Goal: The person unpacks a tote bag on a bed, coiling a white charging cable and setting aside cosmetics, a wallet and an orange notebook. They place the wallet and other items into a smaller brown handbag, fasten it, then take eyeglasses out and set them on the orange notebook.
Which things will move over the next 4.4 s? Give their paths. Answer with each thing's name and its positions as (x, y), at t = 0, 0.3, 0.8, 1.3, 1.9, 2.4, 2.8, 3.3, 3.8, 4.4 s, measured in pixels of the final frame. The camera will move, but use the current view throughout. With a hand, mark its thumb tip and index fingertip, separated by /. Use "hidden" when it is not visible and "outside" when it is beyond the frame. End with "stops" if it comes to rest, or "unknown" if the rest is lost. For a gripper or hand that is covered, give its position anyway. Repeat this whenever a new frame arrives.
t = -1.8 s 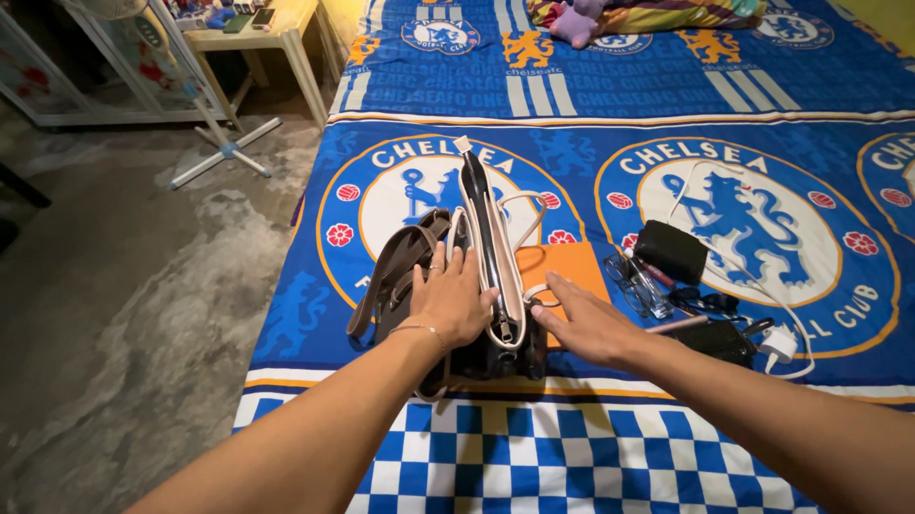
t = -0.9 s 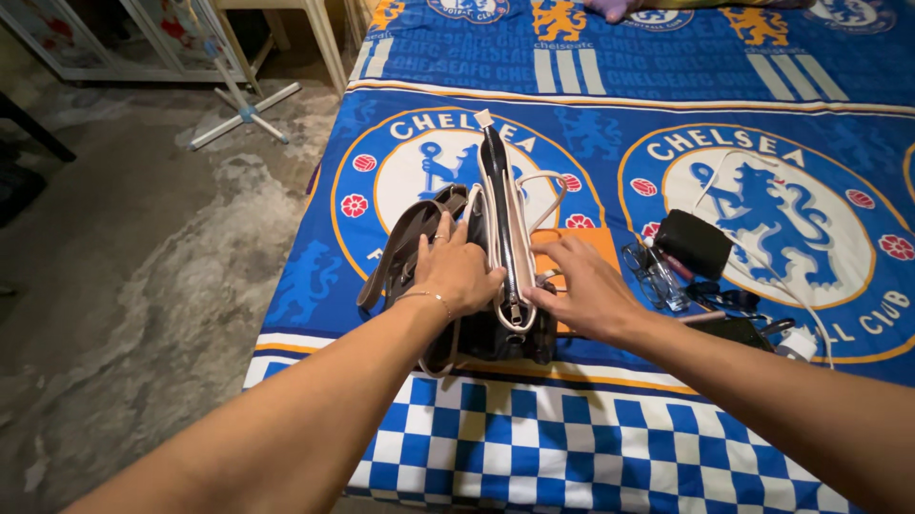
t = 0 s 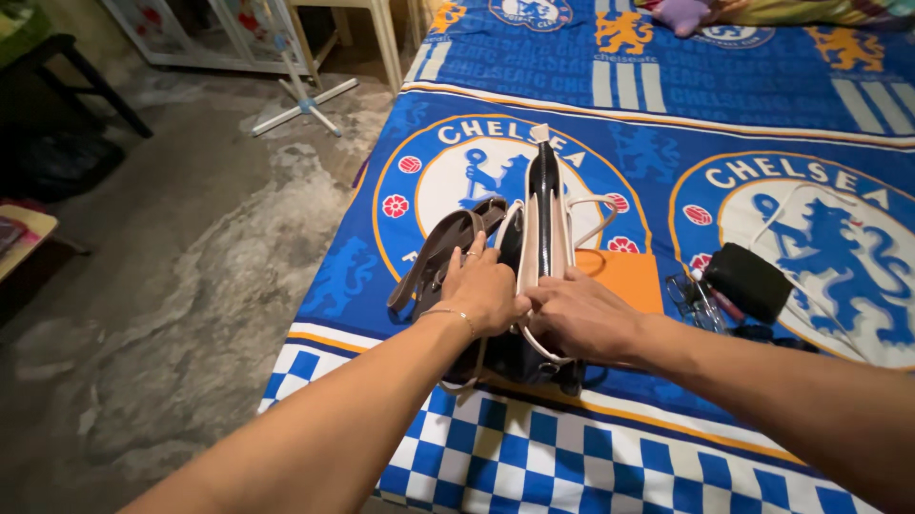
orange notebook: (622, 290) (622, 290) (622, 290) (622, 290) (622, 290) (622, 290) (622, 290) (627, 301) (652, 307) (777, 266)
left hand: (526, 308)/(502, 291) (529, 301)/(504, 281) (530, 308)/(514, 293) (530, 316)/(508, 306) (509, 267)/(509, 262) (495, 259)/(502, 248) (540, 256)/(539, 242) (668, 354)/(627, 314) (641, 352)/(610, 346) (685, 296)/(683, 281)
right hand: (546, 339)/(542, 335) (547, 323)/(537, 314) (550, 217)/(558, 212) (555, 143)/(568, 142) (580, 257)/(578, 243) (587, 259)/(578, 245) (636, 292)/(649, 291) (641, 359)/(657, 354) (669, 347)/(656, 344) (778, 308)/(769, 310)

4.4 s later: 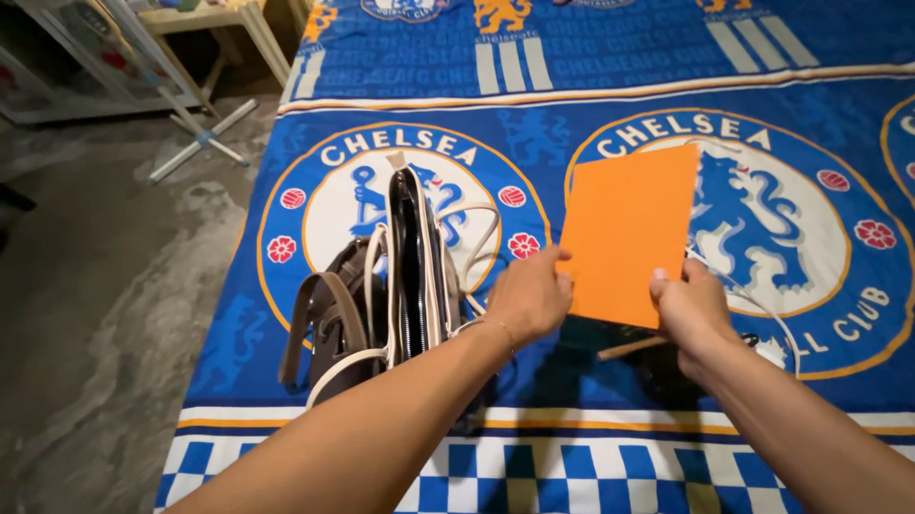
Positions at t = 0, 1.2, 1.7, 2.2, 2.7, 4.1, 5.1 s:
black tote bag with cream trim: (417, 283) (422, 304) (419, 295) (429, 295) (434, 301) stops
orange notebook: (626, 237) (437, 265) (382, 263) hidden hidden hidden (428, 316)
black wallet: (642, 251) (642, 251) (642, 251) (642, 251) (642, 251) (656, 273) (587, 225)
left hand: (561, 280)/(561, 262) (364, 303)/(373, 254) (368, 304)/(373, 249) (381, 304)/(383, 258) (422, 214)/(409, 189) (629, 278)/(617, 275) (425, 261)/(419, 227)
right hand: (652, 271)/(649, 272) (492, 224)/(514, 221) (417, 294)/(439, 282) (409, 329)/(427, 329) (442, 257)/(448, 251) (687, 274)/(681, 281) (613, 209)/(565, 233)

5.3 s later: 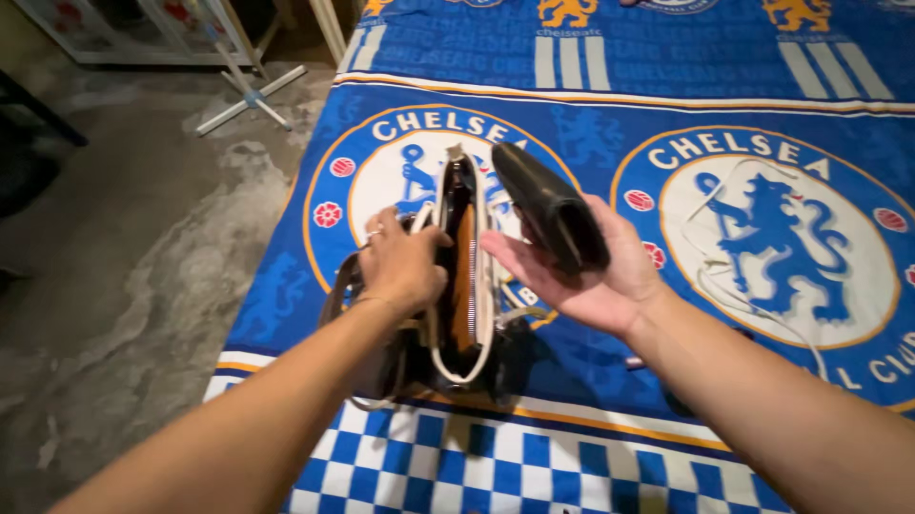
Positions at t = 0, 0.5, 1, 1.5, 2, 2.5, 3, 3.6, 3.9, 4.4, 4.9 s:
black tote bag with cream trim: (463, 278) (482, 277) (469, 275) stops
black wallet: (548, 208) (515, 256) (458, 257) hidden hidden hidden hidden hidden hidden hidden hidden
white charger with cable: (722, 293) (722, 293) (722, 293) (722, 293) (722, 293) (722, 293) (801, 409) (873, 231) (881, 264) (667, 318) (682, 362)
left hand: (438, 278)/(446, 242) (423, 270)/(426, 247) (423, 272)/(420, 256) (431, 278)/(432, 250) (654, 322)/(671, 306) (719, 385)/(731, 382) (718, 388)/(725, 382) (858, 341)/(820, 319) (692, 236)/(666, 276) (715, 247)/(676, 264) (626, 114)/(605, 158)
right hand: (578, 190)/(524, 211) (500, 248)/(533, 243) (448, 279)/(475, 269) (453, 254)/(454, 246) (687, 335)/(722, 313) (755, 393)/(779, 371) (757, 430)/(772, 403) (847, 227)/(823, 210) (878, 243)/(867, 238) (743, 270)/(712, 280) (837, 207)/(813, 244)

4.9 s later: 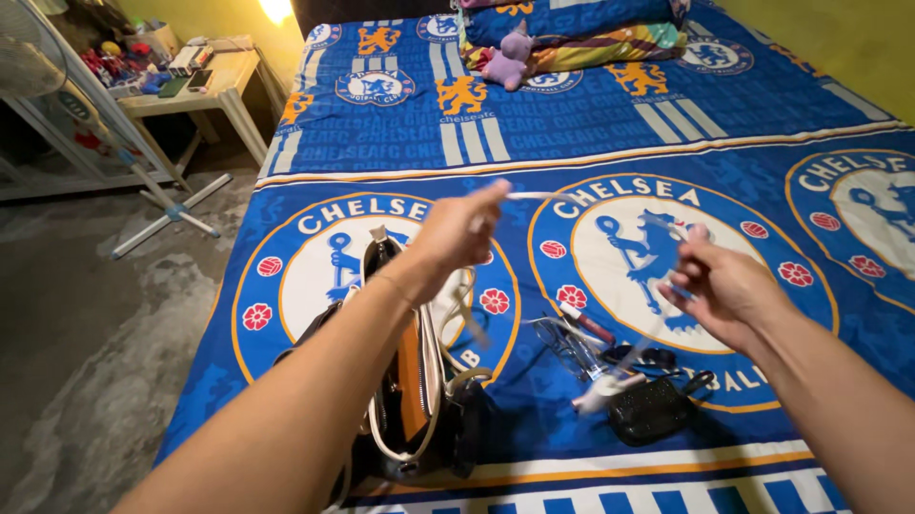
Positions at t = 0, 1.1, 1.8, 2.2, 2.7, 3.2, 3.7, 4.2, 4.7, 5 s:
white charger with cable: (608, 385) (589, 377) (584, 378) (583, 379) (580, 378) (578, 377) (576, 375) (576, 373) (507, 294) (484, 260)
left hand: (503, 185)/(498, 222) (500, 230)/(486, 263) (445, 198)/(444, 236) (503, 192)/(503, 228) (474, 145)/(506, 165) (506, 168)/(514, 171) (516, 226)/(514, 257) (466, 168)/(489, 175) (499, 196)/(512, 214) (462, 157)/(484, 189)
right hand: (690, 227)/(683, 260) (672, 239)/(666, 256) (655, 206)/(646, 231) (536, 230)/(533, 213) (507, 334)/(510, 336) (536, 238)/(519, 253) (521, 290)/(503, 283) (496, 309)/(494, 314) (535, 233)/(522, 252) (507, 332)/(513, 342)

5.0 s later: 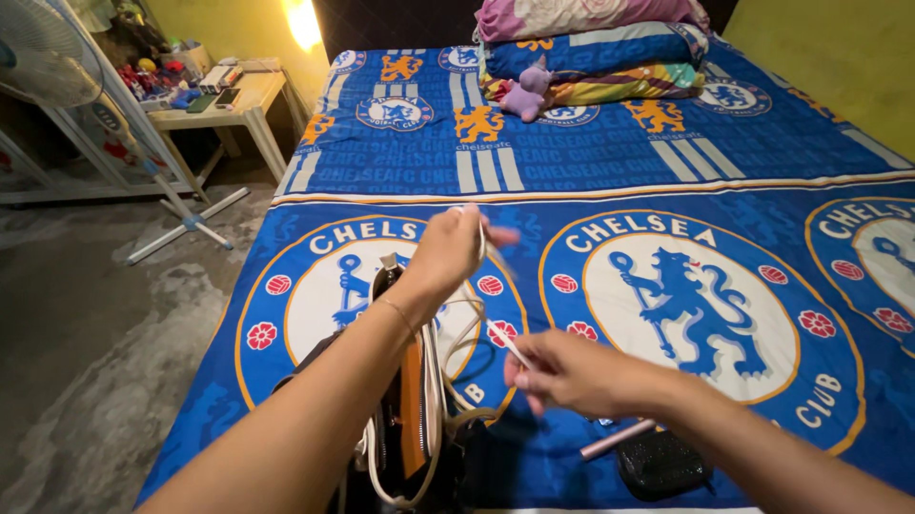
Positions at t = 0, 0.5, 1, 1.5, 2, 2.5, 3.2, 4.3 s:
white charger with cable: (493, 307) (535, 314) (488, 324) (431, 344) (429, 413) (423, 435) (415, 465) (415, 465)
thin-framed eyeglasses: (561, 384) (561, 384) (561, 384) hidden hidden hidden hidden (559, 411)
left hand: (476, 201)/(495, 232) (511, 225)/(518, 275) (482, 257)/(486, 303) (405, 283)/(427, 322) (362, 387)/(372, 351) (360, 391)/(371, 354) (451, 328)/(448, 311) (586, 428)/(573, 422)
right hand: (513, 381)/(518, 392) (551, 240)/(523, 265) (491, 303)/(483, 311) (432, 295)/(421, 312) (439, 390)/(425, 369) (412, 426)/(418, 424) (516, 355)/(507, 335) (586, 446)/(586, 441)

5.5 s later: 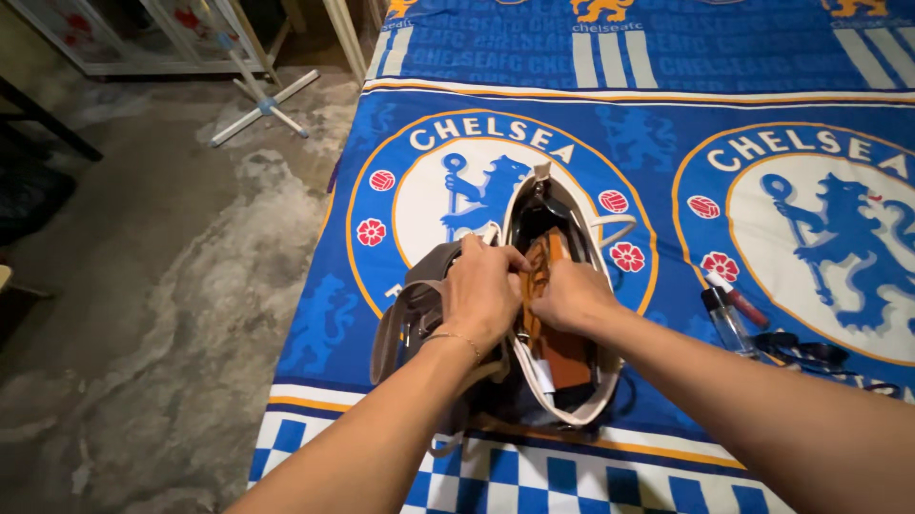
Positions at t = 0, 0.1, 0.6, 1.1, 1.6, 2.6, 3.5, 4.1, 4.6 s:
black tote bag with cream trim: (560, 300) (557, 302) (556, 305) (556, 305) (556, 305) (552, 306) (558, 302) (560, 305) (570, 318)
clear perfume bottle with black cap: (726, 321) (726, 321) (726, 321) (726, 321) (723, 327) (624, 216) (567, 350) hidden hidden
left hand: (510, 276)/(525, 268) (510, 278)/(526, 273) (556, 255)/(560, 240) (747, 329)/(755, 300) (748, 378)/(732, 335) (525, 279)/(524, 228) (513, 286)/(508, 229) (517, 280)/(513, 233) (559, 181)/(544, 170)
right hand: (534, 300)/(557, 296) (539, 296)/(554, 297) (585, 251)/(576, 245) (744, 363)/(733, 337) (731, 378)/(721, 349) (613, 242)/(623, 185) (565, 390)/(568, 348) (542, 358)/(548, 358) (558, 224)/(572, 207)

